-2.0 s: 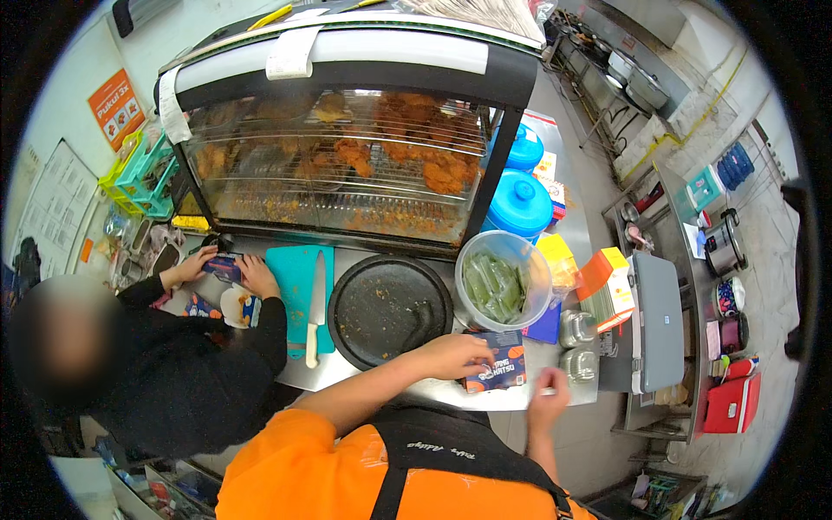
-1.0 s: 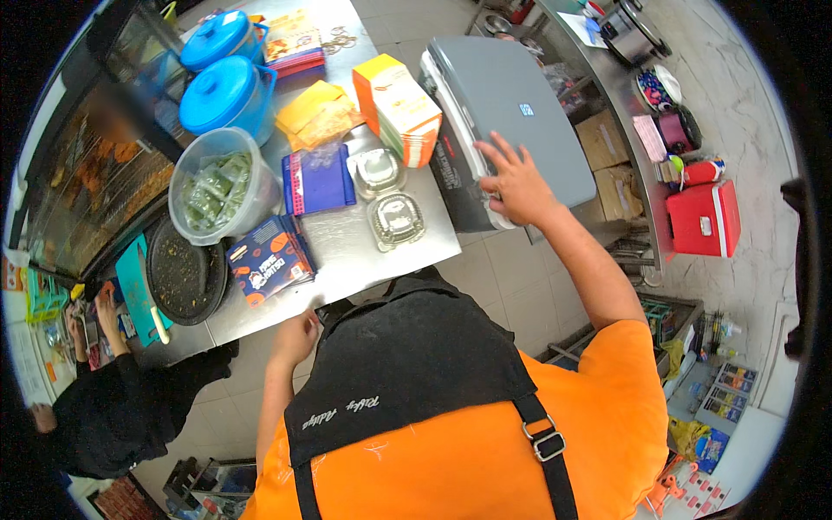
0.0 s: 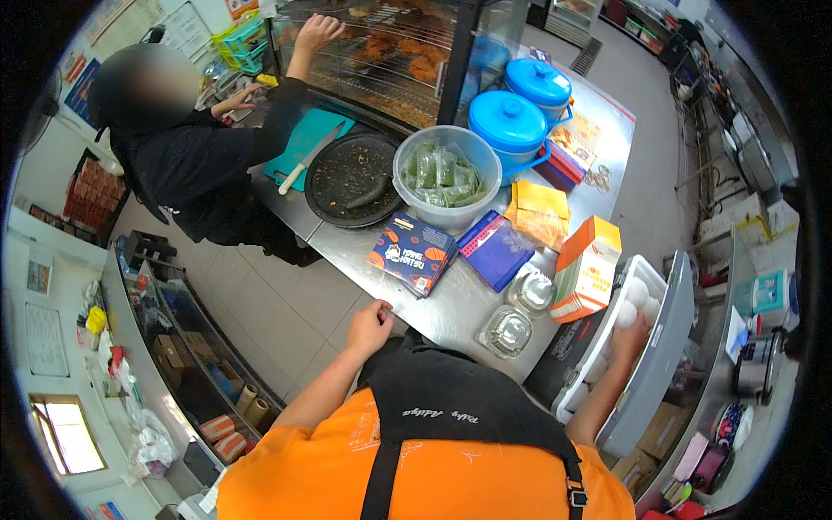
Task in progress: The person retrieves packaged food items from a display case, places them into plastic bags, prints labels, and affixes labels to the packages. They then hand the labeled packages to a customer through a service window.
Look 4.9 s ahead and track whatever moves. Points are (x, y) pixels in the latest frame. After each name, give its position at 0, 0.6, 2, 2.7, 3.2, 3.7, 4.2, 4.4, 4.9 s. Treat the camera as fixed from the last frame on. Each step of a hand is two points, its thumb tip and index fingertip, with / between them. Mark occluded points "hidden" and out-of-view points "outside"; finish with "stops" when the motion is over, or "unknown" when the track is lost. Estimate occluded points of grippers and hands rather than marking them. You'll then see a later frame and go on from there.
grey cooler lid: (654, 354) (653, 353) (646, 328) stops
white wrapped rice ball: (627, 316) (640, 317) (357, 261) (356, 249) (356, 249) (356, 244) (353, 256) stops
round blue bucket lid with white sticker: (538, 81) (538, 81) (538, 81) (538, 81) (538, 81) (535, 76) (550, 67) (541, 78) (666, 218)
left hand: (392, 317)/(389, 308) (392, 312)/(391, 305) (357, 266)/(351, 255) (317, 257)/(312, 254) (346, 226)/(344, 214) (364, 239)/(358, 217) (270, 348)/(263, 343) (277, 347)/(271, 345) (530, 118)/(531, 105)
right hand: (618, 324)/(639, 309) (627, 314)/(652, 313) (504, 120)/(511, 109) (518, 110)/(521, 105) (497, 127)/(506, 113) (523, 80)/(531, 69) (559, 59)/(563, 48) (549, 67)/(553, 57) (658, 210)/(659, 204)

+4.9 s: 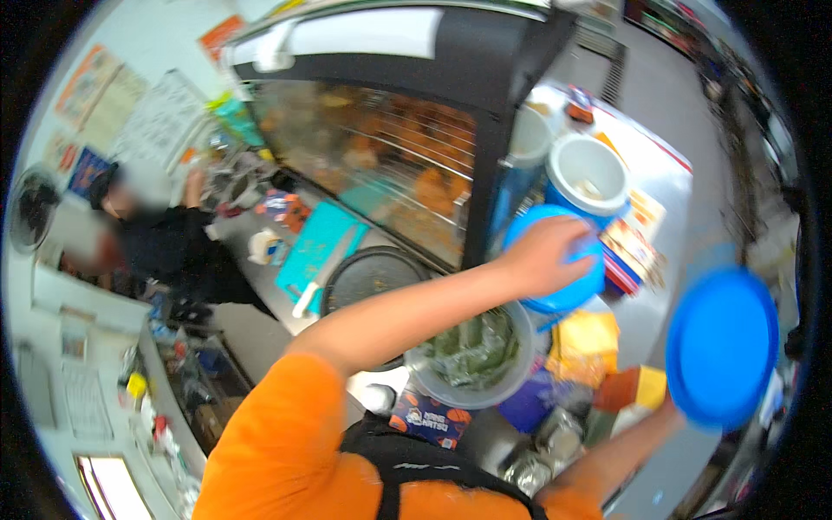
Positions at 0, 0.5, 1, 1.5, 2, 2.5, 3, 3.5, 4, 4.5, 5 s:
round blue bucket lid with white sticker: (722, 348) (669, 504) outside (691, 451) (601, 173) (574, 178) stops
paper-wrapped rice ball: hidden (564, 186) (581, 172) (600, 156) (446, 307) (320, 370) (336, 385) (349, 370) (372, 366) (368, 368) (363, 372)
navy printed food carton: (430, 419) (430, 419) (430, 419) (430, 419) (430, 419) (430, 419) (430, 419) (428, 401) (381, 415) (286, 398) (357, 367)
left hand: (584, 260)/(586, 236) (588, 195)/(573, 178) (580, 201)/(568, 193) (612, 153)/(605, 150) (391, 295)/(458, 253) (295, 346)/(323, 341) (328, 365)/(346, 369) (342, 363)/(356, 360) (365, 366)/(351, 352) (333, 426)/(334, 391) (305, 438)/(286, 395)
right hand: (715, 347)/(718, 332) (670, 501)/(673, 497) outside/(629, 519) (702, 436)/(706, 425) (598, 167)/(596, 146) (491, 303)/(490, 290) (447, 415)/(457, 406) (434, 428)/(440, 393) (420, 422)/(411, 404) (316, 440)/(299, 426) (383, 402)/(385, 382)

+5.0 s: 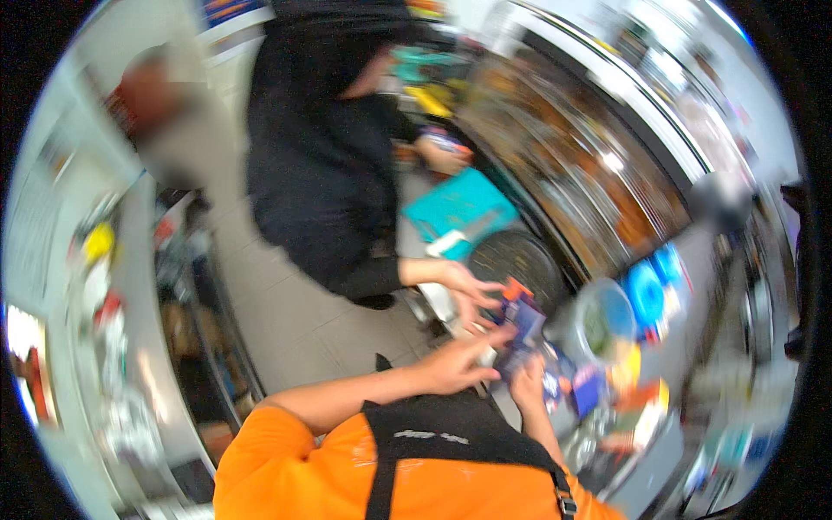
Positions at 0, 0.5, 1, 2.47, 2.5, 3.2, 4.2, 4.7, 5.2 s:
navy printed food carton: (519, 325) (501, 300) (485, 294) hidden hidden hidden hidden hidden hidden
left hand: (498, 379)/(510, 327) (381, 406)/(370, 386) (263, 513)/(250, 512) outside outside (213, 440)/(203, 449) (208, 423)/(197, 431) stops
right hand: (515, 364)/(516, 348) (513, 309)/(505, 301) (491, 303)/(483, 295) (171, 332)/(174, 331) (163, 334)/(165, 333) (161, 357)/(154, 362) stops

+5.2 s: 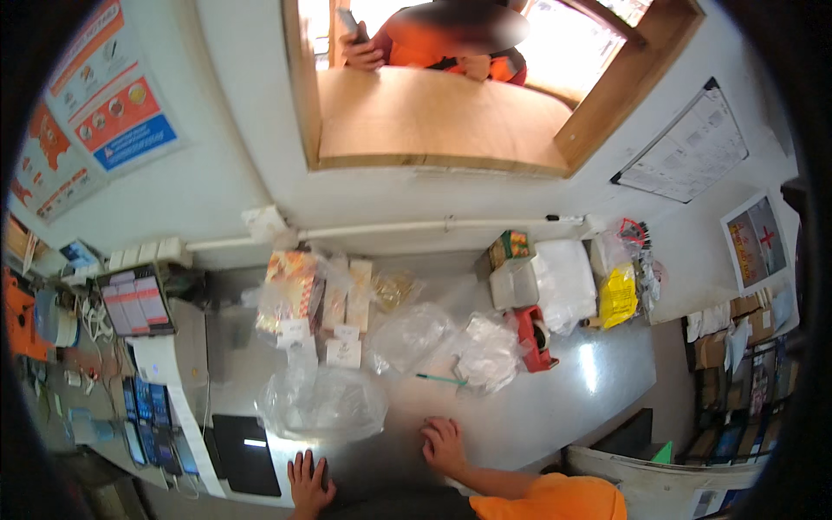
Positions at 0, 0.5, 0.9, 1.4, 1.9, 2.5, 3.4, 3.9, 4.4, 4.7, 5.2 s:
bagged order with boxes and drink: (354, 299) (351, 308) (414, 250) (518, 97) (512, 90) (495, 97) stops
small paper receipt: hidden hidden hidden hidden hidden (135, 329) (135, 329) (135, 329) (145, 351) (144, 359) (151, 368)
left hand: (331, 483)/(323, 460) (332, 480)/(325, 457) (333, 479)/(327, 456) (337, 475)/(328, 453) (336, 475)/(328, 456) (190, 460)/(174, 450) (153, 424)/(140, 414) (152, 384)/(133, 367) (159, 357)/(147, 362) (156, 368)/(152, 368) (161, 383)/(155, 378)
right hand: (426, 443)/(425, 430) (350, 284)/(349, 269) (452, 178)/(449, 183) (566, 69)/(559, 67) (558, 76)/(548, 77) (418, 373)/(426, 363) (401, 442)/(415, 431) (402, 444)/(414, 433) (398, 445)/(410, 433) (397, 444)/(409, 433) (391, 440)/(404, 431)

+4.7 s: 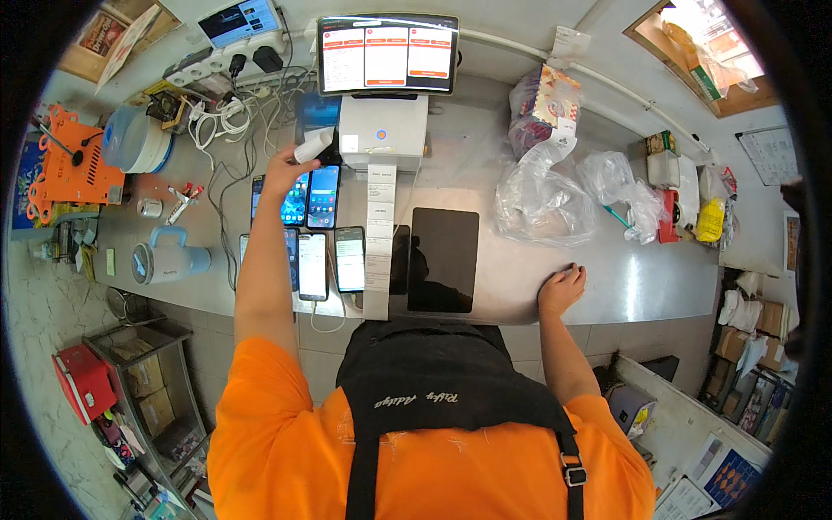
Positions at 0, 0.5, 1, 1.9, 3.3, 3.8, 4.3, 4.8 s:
small paper receipt: (313, 146) (319, 158) (433, 334) outside outside outside outside hidden
left hand: (319, 162)/(307, 165) (319, 182)/(310, 176) (424, 323)/(453, 278) (435, 466)/(454, 474) (441, 370)/(443, 362) (462, 323)/(462, 314) (470, 326)/(467, 316) (500, 342)/(504, 334)
right hand: (564, 273)/(576, 264) (560, 268)/(572, 261) (468, 337)/(449, 331) outside outside (456, 490)/(455, 484) (480, 465)/(479, 459) (527, 455)/(529, 449)

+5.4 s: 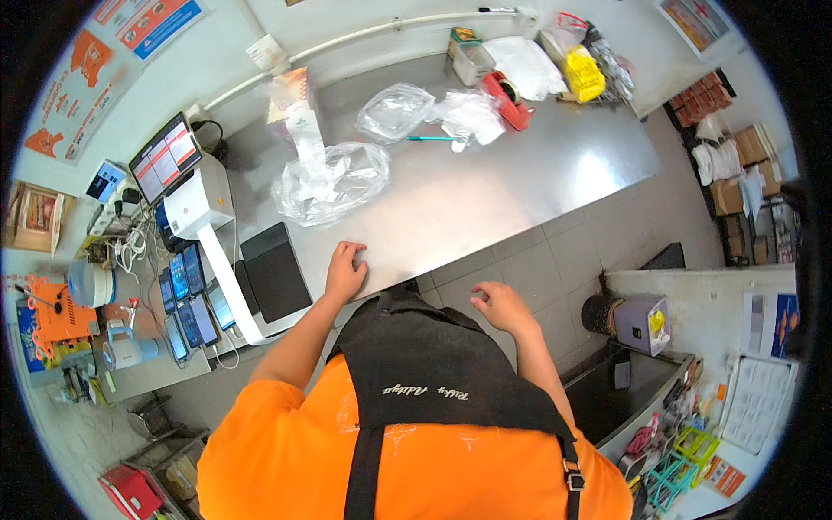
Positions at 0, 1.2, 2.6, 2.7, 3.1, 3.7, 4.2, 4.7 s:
clear plastic bag: hidden (520, 84) (536, 121) (493, 135) (447, 175) (381, 242) (420, 222) (441, 208)
left hand: (362, 263)/(363, 249) (354, 265)/(348, 266) (502, 164)/(500, 163) (469, 183)/(472, 179) (380, 182)/(389, 169) (394, 228)/(386, 230) (348, 229)/(347, 225) (389, 229)/(390, 206)
right hand: (472, 301)/(476, 292) (528, 86)/(526, 82) (561, 71)/(555, 77) (539, 90)/(528, 93) (506, 116)/(502, 125) (395, 250)/(407, 242) (465, 177)/(457, 168) (487, 180)/(466, 154)

